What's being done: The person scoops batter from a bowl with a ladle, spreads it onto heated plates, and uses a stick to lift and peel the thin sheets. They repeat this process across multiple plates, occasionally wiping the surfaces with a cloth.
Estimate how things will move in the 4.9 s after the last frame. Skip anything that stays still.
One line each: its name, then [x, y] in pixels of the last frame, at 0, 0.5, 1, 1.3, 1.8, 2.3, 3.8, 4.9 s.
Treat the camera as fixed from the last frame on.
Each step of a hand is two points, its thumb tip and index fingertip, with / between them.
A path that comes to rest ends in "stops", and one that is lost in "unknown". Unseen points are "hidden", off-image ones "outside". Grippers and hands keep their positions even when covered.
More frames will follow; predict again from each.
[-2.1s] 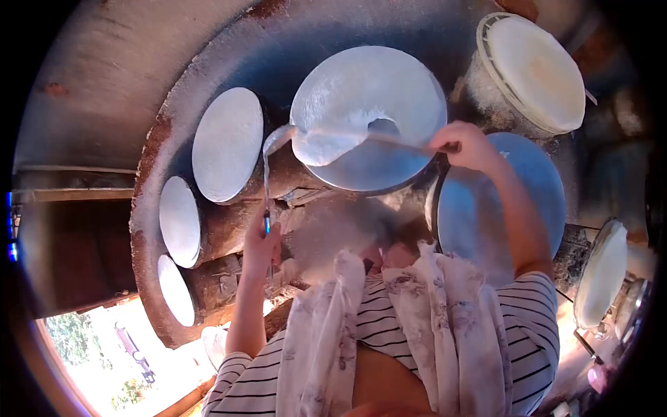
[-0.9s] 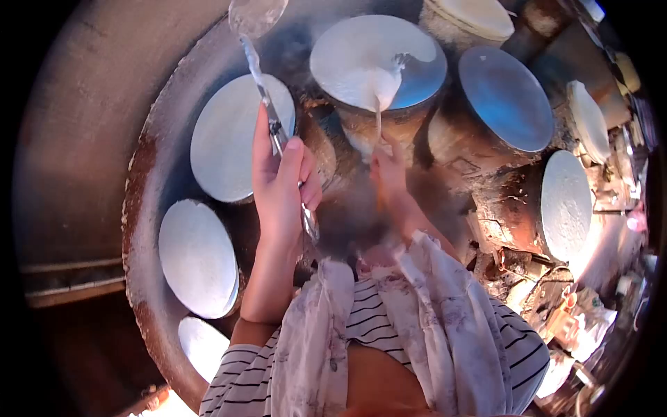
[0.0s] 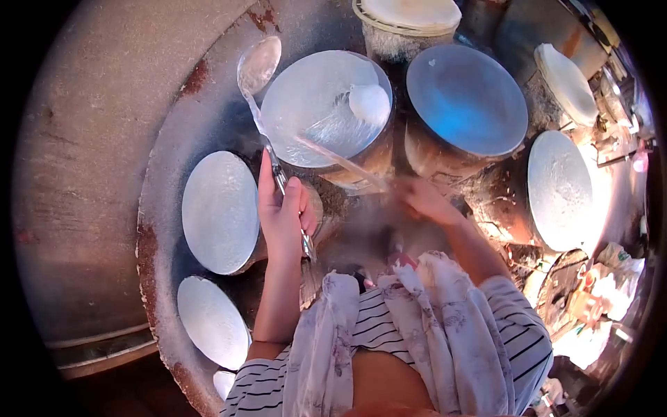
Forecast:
metal ladle: [269, 149] [310, 99] [330, 59] [308, 71] [321, 115] [292, 124] [525, 91] [481, 66]
flat wooden spreading stick: [354, 169] [386, 98] [369, 79] [374, 88] [386, 131] [350, 138] [534, 148] [528, 108]
left hand: [295, 180]/[269, 151] [335, 124]/[307, 105] [340, 74]/[324, 61] [311, 76]/[308, 67] [330, 114]/[330, 117] [290, 130]/[291, 148] [517, 83]/[516, 99] [489, 80]/[480, 66]
right hand: [400, 173]/[395, 167] [415, 127]/[410, 118] [407, 97]/[398, 83] [415, 104]/[406, 96] [404, 153]/[400, 146] [393, 151]/[385, 141] [525, 171]/[529, 163] [524, 145]/[524, 130]

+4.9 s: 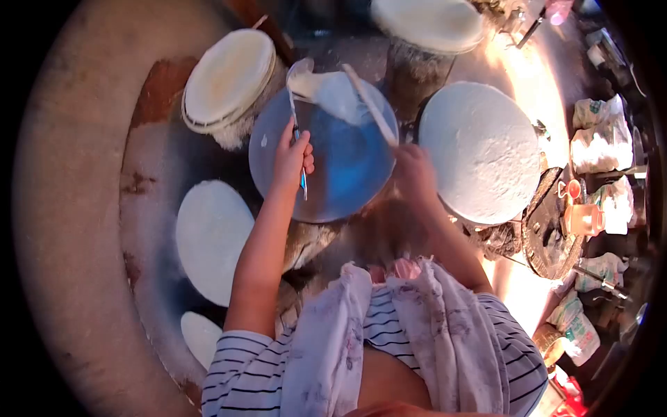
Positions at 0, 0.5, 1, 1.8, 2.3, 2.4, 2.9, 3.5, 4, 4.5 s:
metal ladle: [294, 123] [267, 143] [256, 171] [308, 213] [328, 213] [334, 220] [331, 234] [322, 243] [241, 303] [236, 343]
flat wooden spreading stick: [377, 117] [326, 123] [312, 125] [311, 103] [304, 150] [318, 160] [318, 158] [359, 135] [271, 233] [345, 240]
left hand: [309, 135]/[296, 118] [282, 172]/[266, 150] [284, 193]/[258, 177] [341, 241]/[314, 229] [358, 249]/[331, 231] [362, 254]/[336, 234] [356, 283]/[335, 265] [354, 262]/[326, 250] [275, 327]/[243, 302] [263, 362]/[235, 337]
right hand: [396, 166]/[387, 149] [364, 159]/[352, 150] [356, 145]/[342, 140] [358, 109]/[343, 110] [356, 125]/[344, 127] [367, 130]/[353, 133] [380, 126]/[361, 131] [417, 143]/[401, 142] [300, 253]/[297, 241] [350, 268]/[352, 256]

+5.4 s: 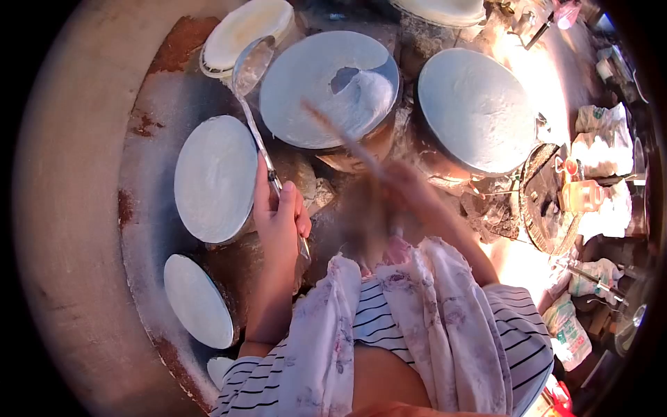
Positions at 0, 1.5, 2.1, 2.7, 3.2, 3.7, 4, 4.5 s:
metal ladle: [264, 154] [347, 80] [301, 113] [332, 128] [333, 166] [353, 325] [352, 366] outside
flat wooden spreading stick: [352, 146] [391, 79] [374, 87] [377, 126] [386, 136] [412, 228] [428, 210] [391, 236]
left hand: [290, 183]/[264, 156] [376, 78]/[359, 63] [312, 96]/[307, 86] [342, 112]/[346, 120] [347, 165]/[360, 185] [375, 344]/[394, 353] [368, 381]/[386, 384] outside
right hand: [393, 171]/[390, 164] [416, 100]/[406, 88] [412, 100]/[401, 92] [402, 150]/[395, 139] [427, 140]/[417, 132] [445, 225]/[445, 223] [440, 198]/[441, 195] [430, 202]/[430, 198]

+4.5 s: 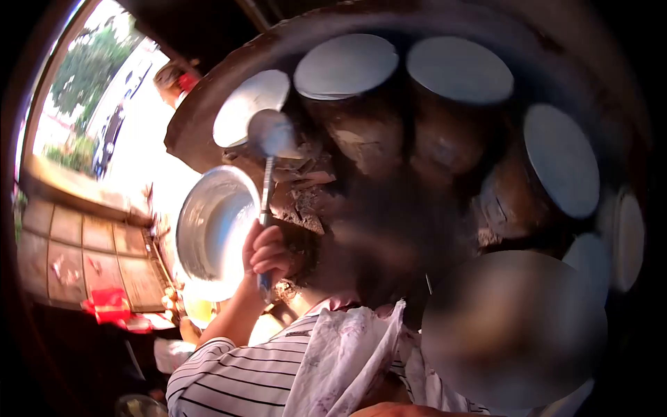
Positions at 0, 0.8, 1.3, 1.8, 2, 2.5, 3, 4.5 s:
metal ladle: [267, 198] [243, 193] stops
flat wooden spreading stick: [428, 284] [288, 118] [285, 101] [277, 117] [276, 117] [281, 120] [278, 120] [308, 64]
left hand: [257, 217]/[255, 242] [238, 164]/[234, 162] [221, 142]/[225, 133] [217, 134]/[217, 131] [216, 133]/[218, 128] [214, 130]/[214, 121] [213, 126]/[215, 118] [200, 102]/[203, 103]
right hand: [438, 334]/[439, 334] [298, 138]/[302, 135] [293, 118]/[296, 116] [293, 136]/[291, 124] [295, 139]/[292, 127] [302, 142]/[298, 132] [299, 141]/[296, 129] [318, 88]/[322, 80]

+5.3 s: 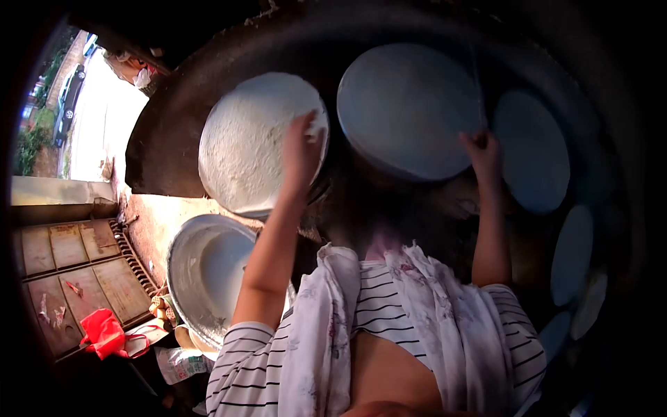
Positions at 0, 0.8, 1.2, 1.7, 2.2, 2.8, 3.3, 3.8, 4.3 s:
flat wooden spreading stick: [479, 104] [517, 114] [515, 118] [531, 139] [519, 114] [395, 31] [273, 57] [252, 63] [277, 74]
thin round white sheet: [410, 111] [417, 109] [415, 109] [442, 77] [455, 43] [291, 83] [263, 141] [265, 142] [244, 134]
left hand: [311, 132]/[305, 112] [391, 167]/[400, 156] [413, 160]/[417, 149] [436, 81]/[427, 76] [465, 17]/[456, 10] [205, 66]/[205, 56] [211, 170]/[199, 143] [211, 118]/[204, 113] [169, 134]/[168, 131]
right hand: [460, 132]/[474, 144] [500, 156]/[509, 167] [496, 166]/[505, 176] [509, 169]/[515, 179] [507, 140]/[509, 151] [383, 57]/[396, 61] [304, 85]/[312, 78] [292, 80]/[297, 76] [299, 87]/[309, 85]

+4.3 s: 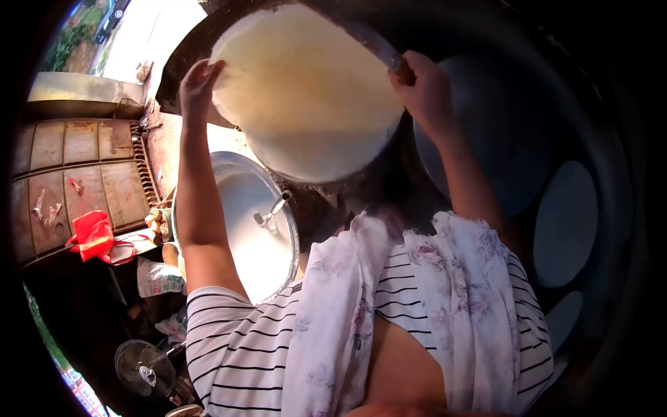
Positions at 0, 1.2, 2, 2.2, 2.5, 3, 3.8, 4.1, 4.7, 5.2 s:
flat wooden spreading stick: [373, 44] outside [522, 416] [525, 412] outside [452, 340] [275, 276] [275, 276] [275, 276] hidden
thin round white sheet: [311, 104] [545, 402] hidden hidden hidden hidden hidden hidden hidden hidden
thin round white sheet: [307, 92] [548, 396] [541, 385] stops
left hand: [219, 65]/[219, 61] [566, 413]/[568, 410] [557, 372]/[559, 376] [554, 371]/[556, 374] [528, 382]/[534, 380] [443, 356]/[447, 347] [286, 328]/[285, 296] [313, 408]/[321, 407] outside/[421, 399] outside
right hand: [394, 70]/[406, 73] outside [521, 403]/[521, 402] [520, 402]/[520, 401] [508, 412]/[509, 410] [486, 380]/[492, 369] outside/[439, 411] outside outside outside

